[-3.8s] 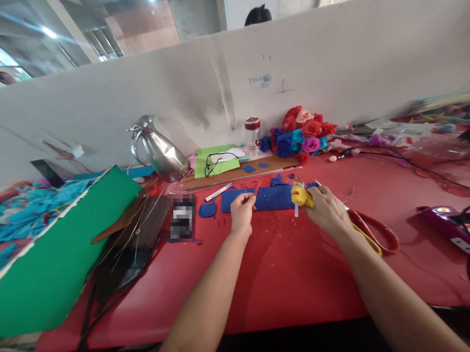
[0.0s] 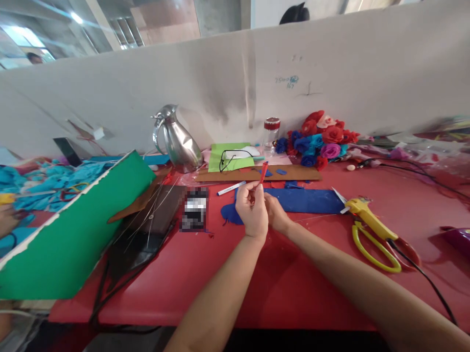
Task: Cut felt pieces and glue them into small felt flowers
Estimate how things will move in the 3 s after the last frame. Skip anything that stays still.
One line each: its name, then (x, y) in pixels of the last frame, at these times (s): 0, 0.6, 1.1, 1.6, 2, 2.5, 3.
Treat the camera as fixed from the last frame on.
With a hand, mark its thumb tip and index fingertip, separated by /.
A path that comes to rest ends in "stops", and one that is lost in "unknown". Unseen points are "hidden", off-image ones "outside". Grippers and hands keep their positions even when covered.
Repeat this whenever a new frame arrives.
thin red stick: (263, 175) (263, 181) (270, 183) (278, 186) (278, 184) (277, 187) (281, 189)
small blue felt petal: hidden (274, 226) (274, 223) (294, 202) (295, 199) (294, 201) (289, 209)
left hand: (260, 185)/(259, 185) (264, 189)/(261, 191) (271, 192)/(268, 192) (279, 195)/(275, 195) (281, 194)/(280, 194) (294, 205)/(288, 201) (288, 210)/(290, 204)
right hand: (253, 206)/(249, 206) (283, 220)/(278, 221) (277, 231)/(276, 230) (299, 202)/(300, 209) (301, 199)/(305, 204) (303, 194)/(297, 201) (283, 219)/(287, 196)

